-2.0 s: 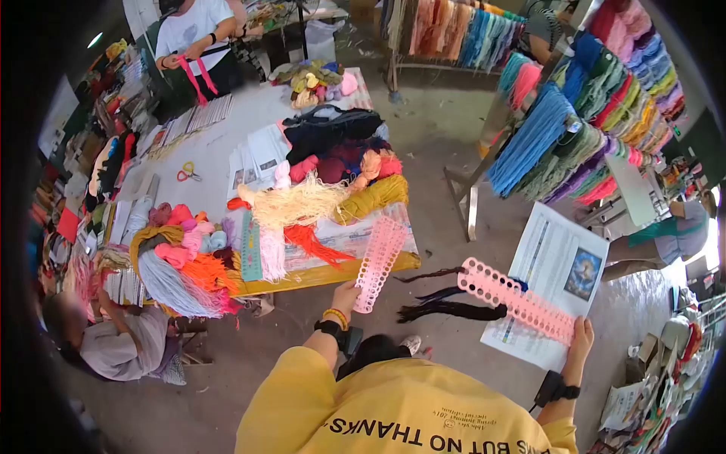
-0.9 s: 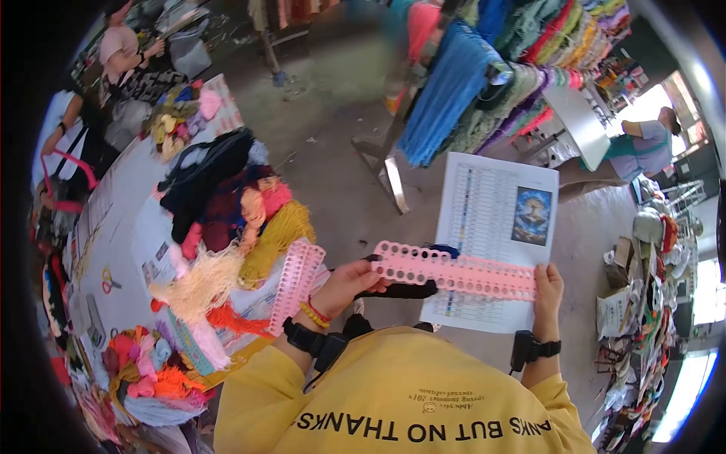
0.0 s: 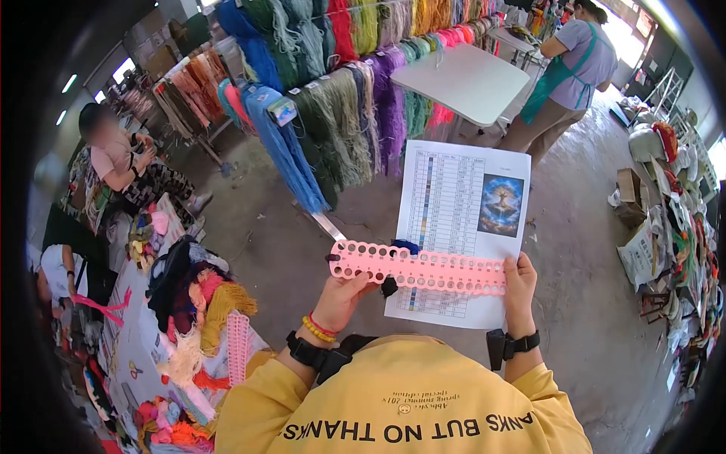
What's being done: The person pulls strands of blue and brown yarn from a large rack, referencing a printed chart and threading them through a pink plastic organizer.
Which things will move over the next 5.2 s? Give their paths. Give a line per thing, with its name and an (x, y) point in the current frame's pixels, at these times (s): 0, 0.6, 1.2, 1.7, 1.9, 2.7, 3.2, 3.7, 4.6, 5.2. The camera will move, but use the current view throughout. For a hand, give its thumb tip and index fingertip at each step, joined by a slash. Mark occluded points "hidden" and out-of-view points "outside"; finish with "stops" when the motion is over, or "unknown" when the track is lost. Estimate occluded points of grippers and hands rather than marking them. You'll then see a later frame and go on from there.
pink organizer with dark threads: (417, 269) (471, 177) (466, 84) (468, 77) (466, 79) (467, 70) (470, 60) (468, 44) outside outside
printed color chart: (459, 233) (491, 181) (491, 113) (458, 98) (452, 92) stops
left hand: (363, 273)/(373, 260) (429, 180)/(433, 177) (436, 96)/(436, 98) (451, 89)/(451, 94) (450, 91)/(452, 96) (434, 95)/(433, 98) (430, 107)/(429, 109) (391, 90)/(391, 92) (290, 74)/(295, 78) (253, 30)/(257, 36)
right hand: (509, 256)/(504, 254) (538, 190)/(531, 190) (524, 110)/(519, 112) (487, 81)/(486, 80) (485, 78)/(480, 66) (481, 78)/(472, 67) (479, 70)/(472, 66) (472, 59)/(463, 55) outside outside

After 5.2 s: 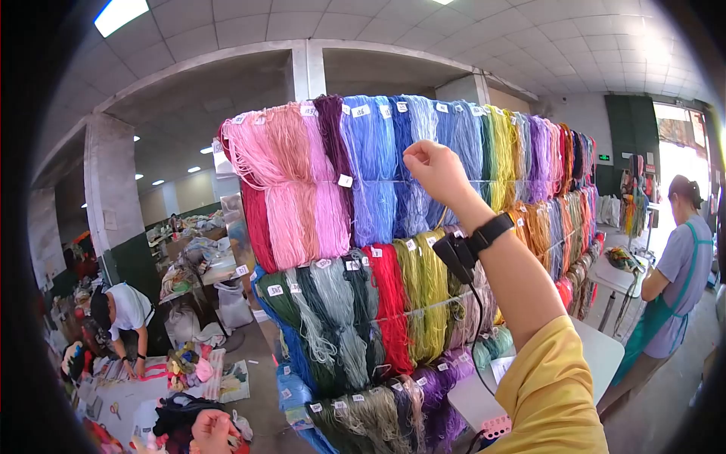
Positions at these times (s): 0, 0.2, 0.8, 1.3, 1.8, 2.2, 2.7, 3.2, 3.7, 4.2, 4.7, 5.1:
light blue yarn strands: hidden hidden hidden hidden hidden hidden hidden (438, 138) (442, 141) (425, 162) (400, 143) (405, 144)
left hand: (223, 418)/(229, 423) (208, 396)/(211, 397) (294, 370)/(294, 367) (292, 385)/(294, 385) (291, 405)/(293, 403) (297, 415)/(300, 413) (305, 417)/(306, 415) (366, 328)/(366, 327) (411, 278)/(411, 280) (408, 179)/(407, 186) (398, 139)/(404, 144) (406, 143)/(412, 149)
right hand: (409, 158)/(409, 157) (426, 139)/(426, 139) (418, 142)/(422, 142) (422, 127)/(423, 131) (432, 126)/(429, 129) (431, 129)/(430, 134) (427, 134)/(429, 137) (445, 132)/(442, 137) (445, 135)/(443, 141) (429, 157)/(426, 163) (432, 150)/(429, 153) (424, 135)/(426, 135)

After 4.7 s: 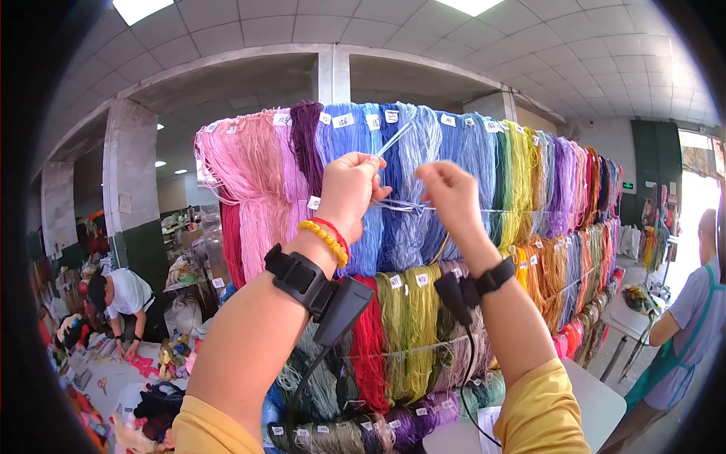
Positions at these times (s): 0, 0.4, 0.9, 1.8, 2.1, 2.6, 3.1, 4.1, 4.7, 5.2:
light blue yarn strands: (378, 162) (384, 164) (387, 172) (413, 189) (416, 198) (390, 202) (349, 355) hidden outside hidden
left hand: (375, 158)/(383, 164) (385, 163)/(393, 171) (387, 169)/(394, 177) (410, 177)/(417, 185) (415, 182)/(421, 188) (387, 192)/(395, 201) (348, 405)/(351, 403) unknown
right hand: (422, 173)/(419, 176) (421, 152)/(424, 153) (426, 159)/(421, 162) (429, 186)/(430, 188) (422, 220)/(424, 217) (428, 256)/(429, 242) (387, 319)/(361, 299) outside outside unknown

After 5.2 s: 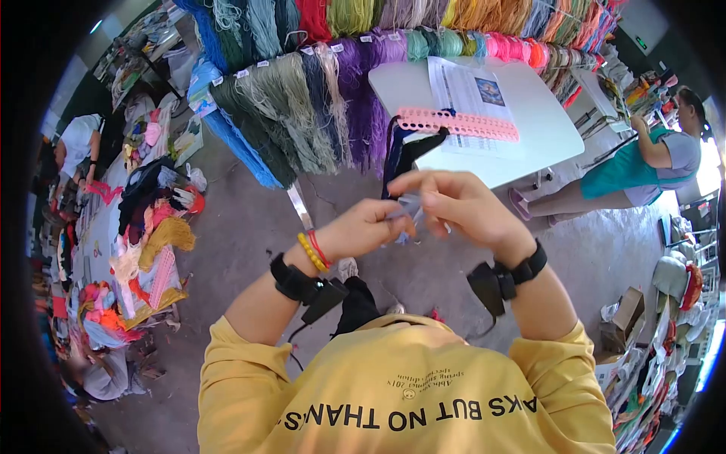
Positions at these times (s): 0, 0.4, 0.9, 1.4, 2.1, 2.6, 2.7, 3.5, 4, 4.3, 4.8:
pink organizer with dark threads: (458, 124) (458, 124) (452, 112) (413, 81) (458, 128) (458, 132) (457, 133) (452, 148) (454, 148) (455, 147) (458, 131)
light blue yarn strands: (408, 211) (507, 186) (487, 117) (500, 132) (451, 79) (444, 77) (444, 78) (428, 89) (436, 89) (437, 88) (449, 94)
left hand: (406, 226)/(410, 235) (390, 162)/(395, 158) (404, 119)/(401, 124) (332, 61)/(337, 62) (445, 75)/(445, 78) (446, 76)/(447, 77) (445, 76)/(448, 77) (407, 85)/(407, 85) (420, 76)/(418, 82) (428, 70)/(438, 80) (441, 69)/(448, 82)
right hand: (426, 196)/(428, 212) (603, 142)/(594, 148) (436, 106)/(437, 108) (491, 103)/(489, 108) (460, 77)/(459, 78) (449, 78)/(454, 77) (448, 78)/(454, 77) (448, 100)/(450, 97) (447, 100)/(450, 96) (448, 94)/(452, 99) (451, 75)/(450, 86)

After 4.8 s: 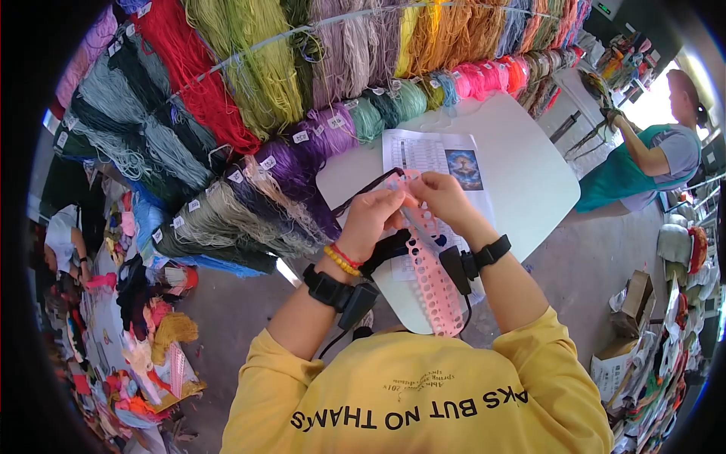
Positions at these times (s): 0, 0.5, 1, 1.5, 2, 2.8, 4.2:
pink organizer with dark threads: (429, 257) (432, 248) (415, 246) (397, 254) (399, 242) (444, 236) (451, 234)
light blue yarn strands: (413, 218) (319, 199) (358, 199) (348, 205) (337, 193) (380, 190) hidden
left hand: (397, 193)/(409, 206) (225, 214)/(226, 237) (245, 227)/(219, 213) (375, 251)/(374, 239) (378, 219)/(379, 225) (434, 221)/(413, 198) (452, 254)/(441, 216)
right hand: (412, 184)/(414, 194) (431, 172)/(432, 188) (417, 169)/(418, 186) (386, 181)/(389, 195) (460, 234)/(461, 202) unknown

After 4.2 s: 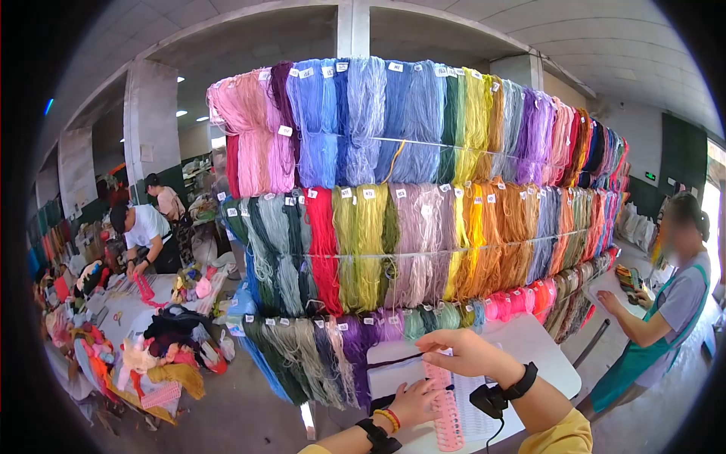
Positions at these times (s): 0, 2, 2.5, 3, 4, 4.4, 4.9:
pink organizer with dark threads: (444, 406) (423, 357) (423, 357) (423, 357) hidden hidden hidden
steel blue yarn strands: hidden hidden hidden (402, 99) (329, 167) hidden hidden

